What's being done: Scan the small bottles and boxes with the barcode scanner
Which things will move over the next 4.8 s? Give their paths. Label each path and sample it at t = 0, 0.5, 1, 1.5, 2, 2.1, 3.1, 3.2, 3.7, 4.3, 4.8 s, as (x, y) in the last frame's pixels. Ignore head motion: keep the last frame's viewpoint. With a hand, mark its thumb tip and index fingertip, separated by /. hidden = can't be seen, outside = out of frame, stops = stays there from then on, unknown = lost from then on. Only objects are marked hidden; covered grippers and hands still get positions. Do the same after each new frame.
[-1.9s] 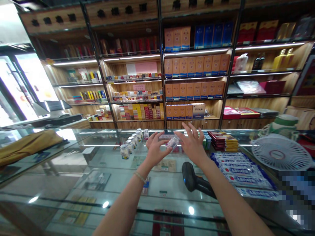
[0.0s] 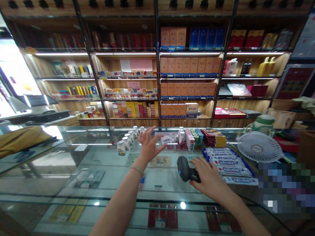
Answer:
black handheld barcode scanner: (188, 172) (188, 155) (186, 153) (186, 155) (183, 156) (183, 159) (182, 174) stops
right hand: (193, 179)/(189, 164) (188, 163)/(188, 155) (186, 161)/(186, 148) (187, 162)/(187, 151) (186, 162)/(185, 152) (186, 165)/(184, 156) (179, 154)/(180, 144) (177, 143)/(177, 137) (172, 136)/(172, 134) stops

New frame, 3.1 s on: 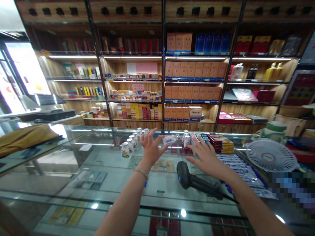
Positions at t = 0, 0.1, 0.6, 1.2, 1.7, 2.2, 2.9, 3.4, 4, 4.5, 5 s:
small white bottle with pink label: (169, 140) (169, 139) (171, 139) (174, 139) (174, 141) (175, 137) (149, 132) (139, 147) (140, 152) (140, 150) (142, 143)
left hand: (167, 144)/(164, 137) (167, 144)/(163, 137) (169, 144)/(166, 139) (171, 143)/(171, 141) (175, 145)/(170, 139) (171, 142)/(172, 140) (144, 138)/(144, 137) (134, 152)/(135, 151) (135, 155)/(137, 147) (136, 150)/(138, 146) (135, 145)/(140, 139)
right hand: (186, 158)/(186, 148) (183, 146)/(183, 140) (178, 139)/(177, 136) (179, 138)/(178, 137) (177, 139)/(178, 138) (179, 139)/(178, 139) (153, 133)/(154, 134) (144, 148)/(144, 148) (144, 155)/(145, 155) (144, 155)/(146, 154) (145, 147)/(147, 146)

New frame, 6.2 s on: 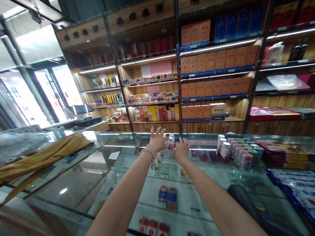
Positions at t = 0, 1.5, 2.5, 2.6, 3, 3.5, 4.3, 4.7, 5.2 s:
small white bottle with pink label: hidden hidden (228, 145) (228, 145) (228, 147) (229, 148) (235, 151) (237, 151) (239, 152)
left hand: (166, 147)/(169, 140) (206, 138)/(203, 126) (225, 150)/(222, 142) (225, 151)/(222, 144) (224, 153)/(222, 150) (225, 149)/(222, 148) (231, 152)/(230, 152) (233, 153)/(232, 152) (245, 166)/(235, 152)
right hand: (174, 148)/(176, 145) (220, 140)/(220, 128) (230, 144)/(226, 138) (230, 145)/(227, 140) (228, 143)/(229, 143) (229, 136)/(231, 139) (243, 153)/(236, 145) (247, 154)/(241, 146) (246, 155)/(245, 148)

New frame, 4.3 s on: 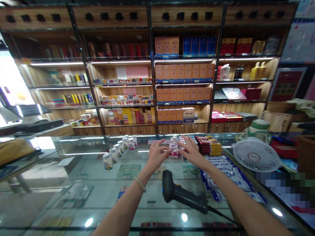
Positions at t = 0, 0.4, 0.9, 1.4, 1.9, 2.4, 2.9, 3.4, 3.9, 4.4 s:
small white bottle with pink label: (174, 149) (174, 148) (176, 149) (177, 150) (176, 151) (175, 150) (173, 149) (170, 148) (169, 149) (167, 149)
left hand: (170, 150)/(170, 150) (171, 150)/(171, 150) (178, 160)/(173, 149) (176, 156)/(174, 149) (173, 157)/(172, 153) (173, 157)/(170, 143) (169, 155)/(168, 146) (166, 154)/(165, 146) stops
right hand: (178, 150)/(176, 144) (178, 150)/(177, 144) (177, 151)/(180, 146) (181, 148)/(181, 146) (185, 150)/(178, 144) (185, 149)/(181, 144) (182, 150)/(181, 144) (178, 150)/(176, 142) (175, 200)/(175, 173) (175, 196)/(177, 186)

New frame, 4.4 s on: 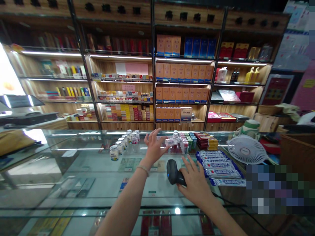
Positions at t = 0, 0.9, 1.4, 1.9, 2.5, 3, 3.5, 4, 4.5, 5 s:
small white bottle with pink label: (171, 142) (168, 140) (168, 139) (168, 139) (168, 139) (168, 139) (166, 136) (171, 136) (174, 137) (174, 138)
black handheld barcode scanner: (176, 174) (184, 160) (181, 161) (178, 164) (177, 167) (179, 173) stops
left hand: (168, 146)/(167, 139) (166, 144)/(164, 137) (166, 143)/(164, 137) (166, 143)/(164, 137) (166, 144)/(164, 137) (166, 144)/(164, 137) (165, 142)/(161, 135) (168, 141)/(167, 138) (170, 142)/(172, 145) (175, 146)/(170, 140)
right hand: (179, 182)/(180, 174) (188, 171)/(186, 160) (185, 168)/(183, 159) (178, 171)/(183, 163) (177, 175)/(181, 166) (178, 161)/(180, 152) (170, 139)/(170, 138) (174, 137)/(174, 135) (175, 138)/(174, 135) (174, 139)/(176, 137)

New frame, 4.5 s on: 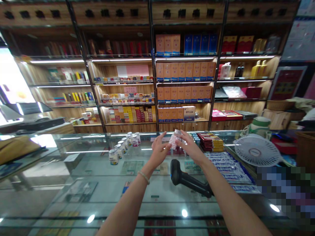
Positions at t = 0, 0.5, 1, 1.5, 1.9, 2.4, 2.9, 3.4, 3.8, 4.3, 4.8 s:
small white bottle with pink label: (174, 138) (174, 140) (172, 137) (169, 131) (143, 129) (128, 144) (131, 158) (130, 159) (131, 157) (133, 151) (132, 148)
left hand: (170, 144)/(172, 147) (176, 149)/(170, 142) (169, 143)/(169, 141) (165, 138)/(165, 135) (138, 137)/(138, 135) (123, 151)/(123, 151) (128, 164)/(128, 163) (126, 163)/(125, 155) (126, 161)/(129, 152) (125, 155)/(130, 146) (127, 154)/(131, 142)
right hand: (175, 140)/(175, 136) (174, 141)/(177, 139) (177, 139)/(175, 137) (173, 133)/(172, 132) (147, 131)/(147, 131) (132, 145)/(132, 145) (135, 158)/(135, 158) (135, 162)/(137, 160) (135, 163)/(137, 162) (136, 155)/(138, 154) (136, 151)/(137, 149)

